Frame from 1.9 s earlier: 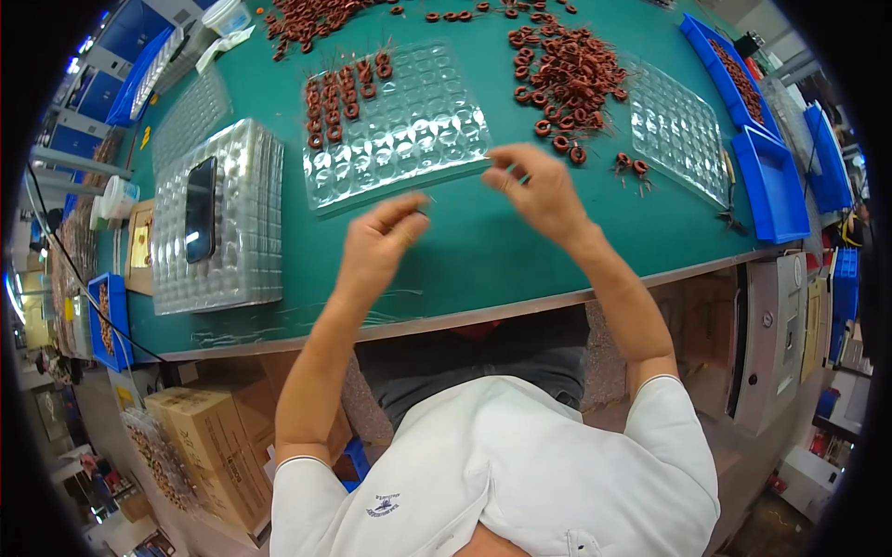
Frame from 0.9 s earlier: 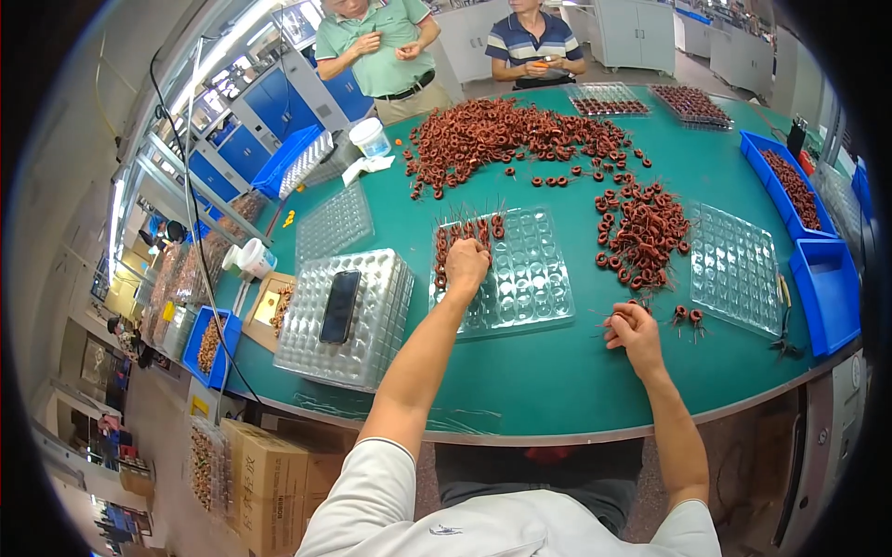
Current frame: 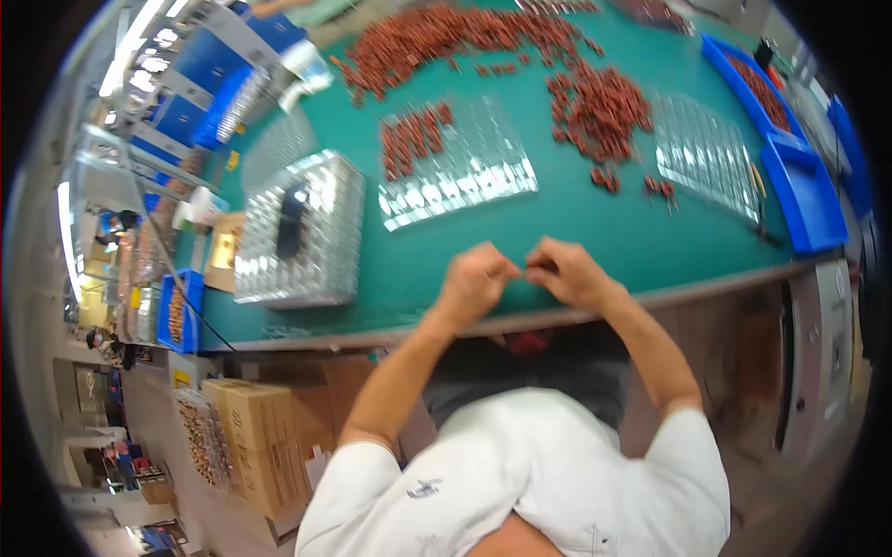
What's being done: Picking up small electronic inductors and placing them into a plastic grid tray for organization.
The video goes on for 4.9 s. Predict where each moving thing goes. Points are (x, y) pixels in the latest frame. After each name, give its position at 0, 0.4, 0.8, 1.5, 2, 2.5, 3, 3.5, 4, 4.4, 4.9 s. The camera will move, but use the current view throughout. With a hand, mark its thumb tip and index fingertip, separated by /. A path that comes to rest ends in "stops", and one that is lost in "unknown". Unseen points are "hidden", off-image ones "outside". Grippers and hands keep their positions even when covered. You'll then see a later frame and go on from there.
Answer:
red ring inductor with wire leads: (534, 267) (533, 300) (531, 288) (530, 303) (526, 288) (533, 290) (545, 282) (580, 258) (533, 262) (540, 290) (545, 243)
left hand: (514, 275)/(510, 274) (513, 298)/(510, 293) (498, 267)/(501, 274) (501, 300)/(503, 303) (502, 268)/(502, 276) (520, 279)/(533, 271) (539, 275)/(544, 276) (550, 245)/(557, 247) (519, 259)/(526, 251) (520, 277)/(519, 259) (518, 243)/(524, 229)
right hand: (531, 279)/(535, 267) (528, 305)/(533, 293) (529, 293)/(531, 281) (532, 310)/(536, 299) (527, 292)/(533, 280) (532, 299)/(540, 286) (548, 291)/(553, 281) (566, 265)/(572, 254) (534, 274)/(538, 264) (538, 301)/(542, 284) (535, 257)/(542, 237)

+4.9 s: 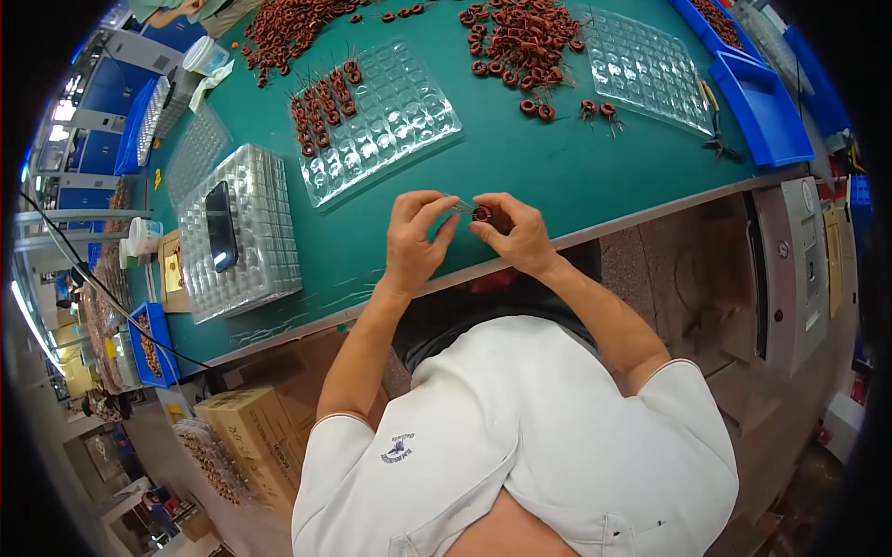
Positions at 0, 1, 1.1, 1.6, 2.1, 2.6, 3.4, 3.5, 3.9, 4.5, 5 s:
red ring inductor with wire leads: (481, 214) (487, 241) (488, 237) (495, 225) (493, 206) (502, 245) (463, 279) (467, 289) (471, 311) (470, 293) (331, 172)
left hand: (452, 216)/(455, 202) (461, 244)/(459, 235) (462, 247)/(462, 236) (468, 230)/(475, 221) (461, 208)/(471, 195) (474, 236)/(475, 233) (454, 277)/(460, 263) (460, 294)/(467, 279) (466, 313)/(476, 304) (467, 300)/(475, 293) (346, 159)/(344, 159)
right hand: (474, 227)/(479, 204) (477, 248)/(480, 232) (481, 250)/(484, 234) (491, 241)/(491, 229) (486, 219)/(488, 205) (491, 254)/(496, 234) (476, 274)/(472, 255) (472, 273)/(467, 260) (459, 287)/(462, 290) (460, 267)/(457, 277) (511, 108)/(517, 99)

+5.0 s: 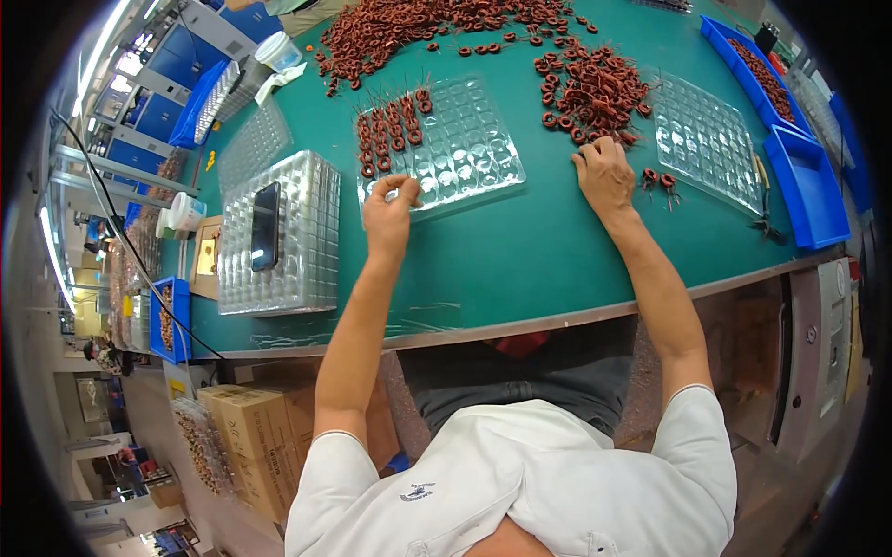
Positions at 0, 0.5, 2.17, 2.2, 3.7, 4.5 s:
red ring inductor with wire leads: (394, 192) (411, 149) (409, 162) stops
red ring inductor with wire leads: (591, 148) (617, 158) (565, 246) (564, 245) (563, 249) (565, 254)
left hand: (412, 182)/(410, 182) (411, 140)/(405, 141) (550, 258)/(550, 263) (551, 259)/(549, 261) (540, 248)/(542, 248) (540, 269)/(559, 266)
right hand: (577, 160)/(585, 151) (617, 156)/(626, 153) (563, 265)/(563, 248) (561, 264)/(561, 247) (566, 262)/(565, 244) (570, 265)/(565, 251)

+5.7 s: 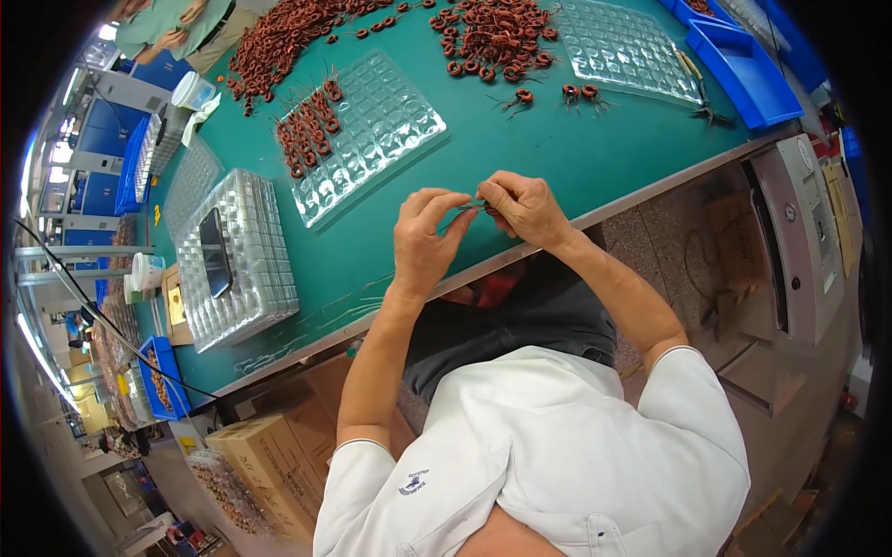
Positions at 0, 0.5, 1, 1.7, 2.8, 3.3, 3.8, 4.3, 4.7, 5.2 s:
red ring inductor with wire leads: (491, 205) (486, 219) (481, 233) (493, 244) (414, 305) (432, 285) (375, 259) (234, 195) (257, 131) (247, 120)
left hand: (471, 212)/(465, 194) (460, 218)/(460, 213) (452, 222)/(454, 218) (447, 224)/(447, 212) (463, 276)/(471, 278) (463, 269)/(474, 280) (411, 233)/(434, 239) (379, 176)/(376, 169) (368, 179)/(364, 187) (381, 170)/(377, 171)
right hand: (483, 188)/(485, 200) (475, 227)/(479, 206) (473, 232)/(476, 209) (477, 234)/(487, 209) (451, 254)/(449, 250) (459, 239)/(458, 244) (432, 217)/(430, 218) (362, 137)/(372, 147) (310, 101)/(323, 102) (452, 86)/(444, 79)

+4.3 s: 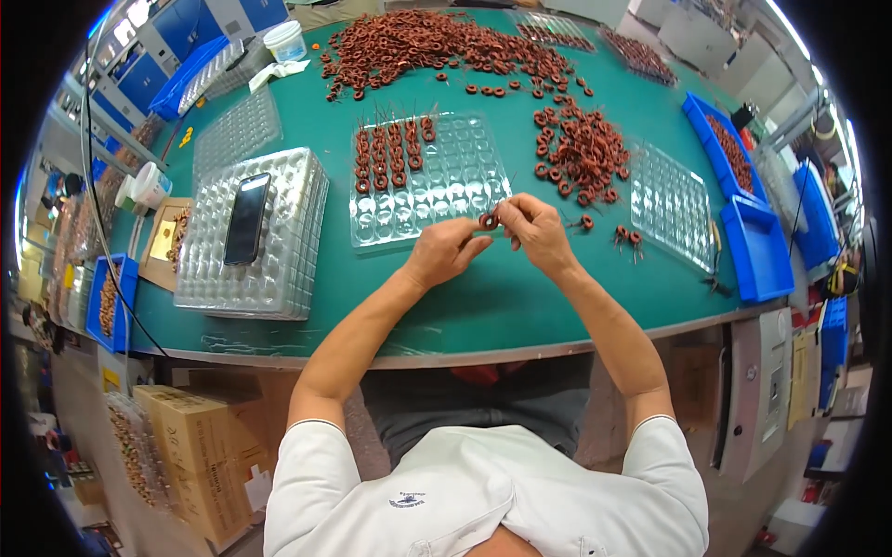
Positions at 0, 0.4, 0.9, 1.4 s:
red ring inductor with wire leads: (489, 220) (408, 135) (433, 126) (433, 126)
left hand: (490, 246)/(486, 238) (471, 241)/(461, 244) (482, 238)/(478, 237) (481, 215)/(483, 212)
right hand: (500, 208)/(497, 219) (434, 132)/(441, 140) (563, 199)/(560, 189) (562, 174)/(561, 162)

